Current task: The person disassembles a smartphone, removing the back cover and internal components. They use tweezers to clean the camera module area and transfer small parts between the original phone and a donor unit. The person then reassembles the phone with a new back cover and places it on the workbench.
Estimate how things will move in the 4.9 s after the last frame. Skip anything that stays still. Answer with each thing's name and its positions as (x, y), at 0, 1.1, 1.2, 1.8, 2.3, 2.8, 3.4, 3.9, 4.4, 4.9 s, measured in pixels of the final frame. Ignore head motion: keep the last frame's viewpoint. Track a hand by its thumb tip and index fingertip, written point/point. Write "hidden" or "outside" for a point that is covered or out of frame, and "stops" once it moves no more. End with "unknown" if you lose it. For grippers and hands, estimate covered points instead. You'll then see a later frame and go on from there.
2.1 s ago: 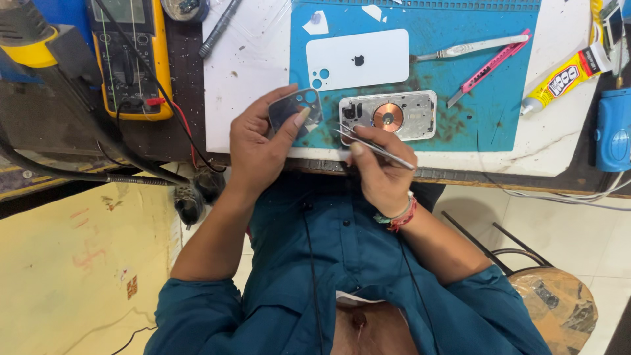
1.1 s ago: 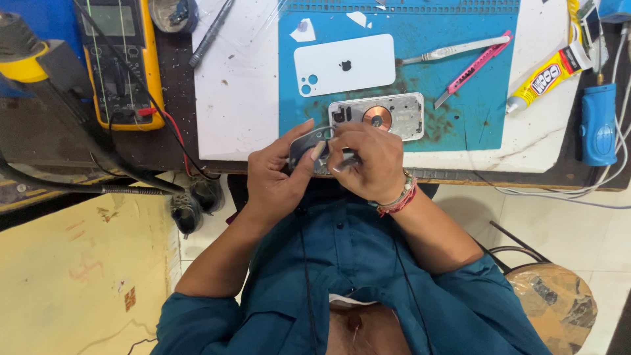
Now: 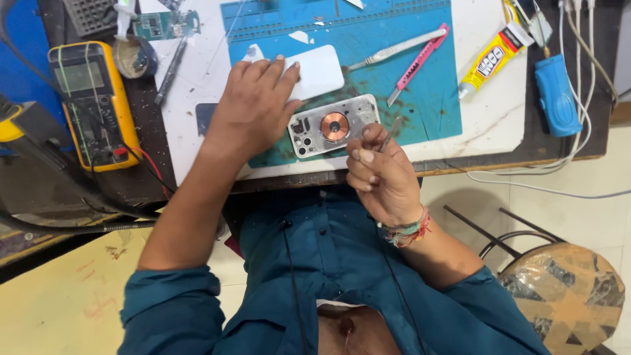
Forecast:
metal tweezers: (390, 136) (339, 195) (335, 197) (319, 210) (313, 221) (333, 188) (345, 185) (359, 182) (350, 192) (348, 193)
white back cover with teal-edged dark inner side: (301, 76) (270, 137) (271, 139) (273, 140) (267, 138) (263, 139) (255, 139) stops
left hand: (298, 104)/(294, 66) (240, 141)/(285, 117) (243, 144)/(287, 119) (244, 139)/(282, 113) (243, 137)/(277, 108) (226, 140)/(270, 111) (214, 151)/(264, 114) (204, 160)/(265, 118) (205, 162)/(266, 120) (205, 163)/(264, 123)
right hand: (366, 157)/(369, 137) (316, 182)/(327, 175) (312, 181)/(321, 178) (308, 183)/(302, 181) (317, 203)/(297, 183) (319, 178)/(312, 171) (339, 182)/(331, 167) (354, 189)/(351, 175) (328, 192)/(328, 183) (325, 191)/(328, 184)

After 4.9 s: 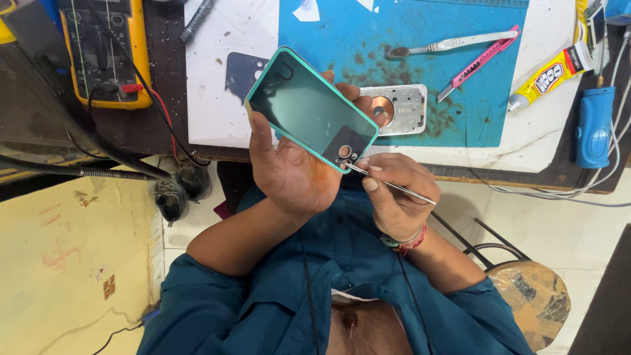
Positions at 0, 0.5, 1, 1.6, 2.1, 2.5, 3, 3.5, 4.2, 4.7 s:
metal tweezers: (391, 184) (390, 188) (385, 192) (384, 195) (387, 193) (383, 195) (447, 201) (438, 130) (488, 122) (487, 127)
white back cover with teal-edged dark inner side: (312, 109) (312, 110) (311, 108) (311, 109) (314, 111) (312, 110) (311, 111) (351, 138) (364, 173) (371, 177)
left hand: (248, 119)/(327, 87) (251, 118)/(328, 89) (251, 118)/(328, 89) (252, 115)/(328, 87) (253, 117)/(328, 90) (253, 117)/(328, 90) (249, 118)/(325, 87) (237, 146)/(334, 109) (363, 163)/(373, 158) (372, 170)/(383, 159)
right hand: (365, 177)/(371, 170) (363, 177)/(370, 172) (358, 179)/(367, 176) (360, 180)/(368, 177) (360, 180)/(366, 176) (360, 180)/(366, 174) (428, 185)/(417, 175) (399, 143)/(397, 137) (464, 118)/(484, 107) (448, 123)/(478, 120)

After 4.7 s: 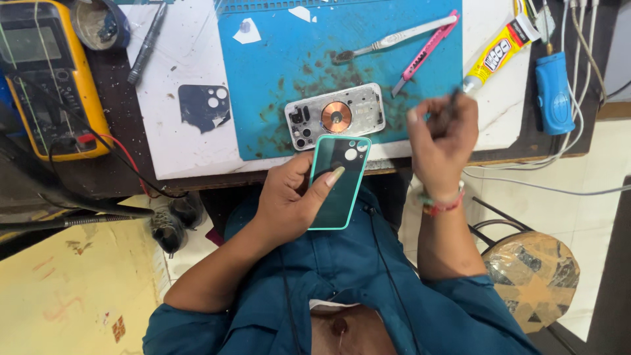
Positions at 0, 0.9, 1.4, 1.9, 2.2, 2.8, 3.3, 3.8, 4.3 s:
metal tweezers: (450, 110) (403, 182) (405, 182) (406, 176) (418, 160) (415, 141) (406, 137) (394, 135) (395, 129)
white back cover with teal-edged dark inner side: (336, 182) (344, 173) (345, 174) (345, 174) (352, 175) (339, 182) stops
left hand: (336, 176)/(346, 163) (342, 186)/(342, 159) (343, 186)/(345, 165) (345, 190)/(346, 161) (343, 195)/(350, 172) (338, 179)/(348, 164) (336, 176)/(345, 160) (342, 182)/(350, 165) (338, 177)/(348, 165)
right hand: (411, 112)/(439, 105) (375, 161)/(396, 165) (371, 158)/(394, 163) (369, 157)/(394, 158) (377, 163)/(402, 133) (380, 161)/(390, 124) (367, 153)/(378, 128) (368, 159)/(376, 119) (369, 158)/(373, 126)

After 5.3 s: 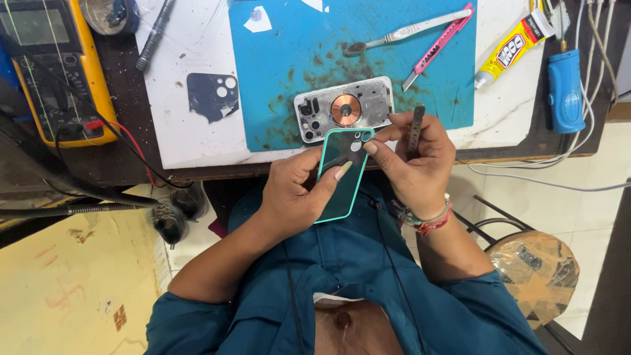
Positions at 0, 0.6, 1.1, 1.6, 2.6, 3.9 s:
metal tweezers: (415, 131) (411, 132) (415, 142) (411, 153) stops
white back cover with teal-edged dark inner side: (341, 176) (342, 177) (343, 170) (342, 181) (342, 184) (341, 188)
right hand: (371, 148)/(395, 119) (373, 146)/(394, 121) (378, 149)/(387, 134) (372, 157)/(386, 143) (370, 159)/(387, 138) (368, 166)/(394, 147)

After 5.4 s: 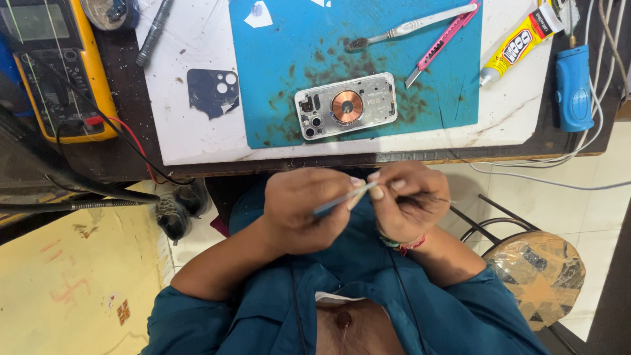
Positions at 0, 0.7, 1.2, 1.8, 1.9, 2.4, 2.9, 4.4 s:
metal tweezers: (424, 199) (388, 168) (385, 157) (433, 101) (434, 102) (504, 126) (423, 197) (431, 186)
left hand: (346, 197)/(355, 185) (343, 172)/(351, 162) (342, 170)/(350, 160) (339, 171)/(346, 161) (342, 174)/(348, 164) (347, 184)/(354, 173) (347, 183)/(353, 174) (350, 188)/(354, 178)
right hand: (375, 184)/(404, 180) (357, 165)/(368, 158) (365, 164)/(371, 164) (423, 104)/(427, 101) (428, 102)/(429, 95) (496, 124)/(464, 124) (402, 196)/(416, 186) (406, 180)/(419, 165)

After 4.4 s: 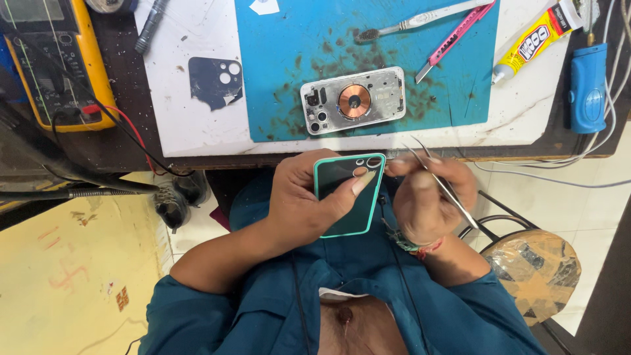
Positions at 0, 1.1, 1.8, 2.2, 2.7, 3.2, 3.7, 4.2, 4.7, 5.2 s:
metal tweezers: (442, 185) (430, 189) (446, 118) (461, 127) (463, 128) (447, 125) (440, 128) (459, 121) hidden hidden
white back cover with teal-edged dark inner side: (348, 195) (348, 185) (291, 21) (290, 22) (284, 31) (299, 33) (296, 27) stops
opened phone with copper coil: (353, 102) (353, 102) (353, 102) (353, 102) (353, 102) (353, 102) (356, 100) (347, 79) (338, 82) (337, 82)
pink utility knife: (455, 38) (455, 38) (455, 38) (455, 38) (455, 38) (455, 38) (455, 38) (455, 38) (457, 39) (466, 32)
yellow glue tube: (535, 40) (535, 40) (535, 40) (535, 40) (535, 40) (535, 40) (535, 40) (535, 40) (557, 36) (552, 39)
left hand: (356, 185)/(361, 175) (350, 176)/(354, 167) outside (258, 10)/outside (251, 32)/outside (257, 32)/outside (367, 125)/(361, 68) (367, 122)/(364, 87) (385, 147)/(385, 115) (385, 146)/(383, 115)
right hand: (415, 178)/(430, 163) (401, 165)/(419, 153) (434, 100)/(445, 88) (450, 115)/(455, 103) (450, 115)/(467, 95) (430, 107)/(444, 99) (428, 103)/(443, 97) (448, 93)/(454, 85) (459, 77)/(440, 59) (448, 65)/(438, 63)

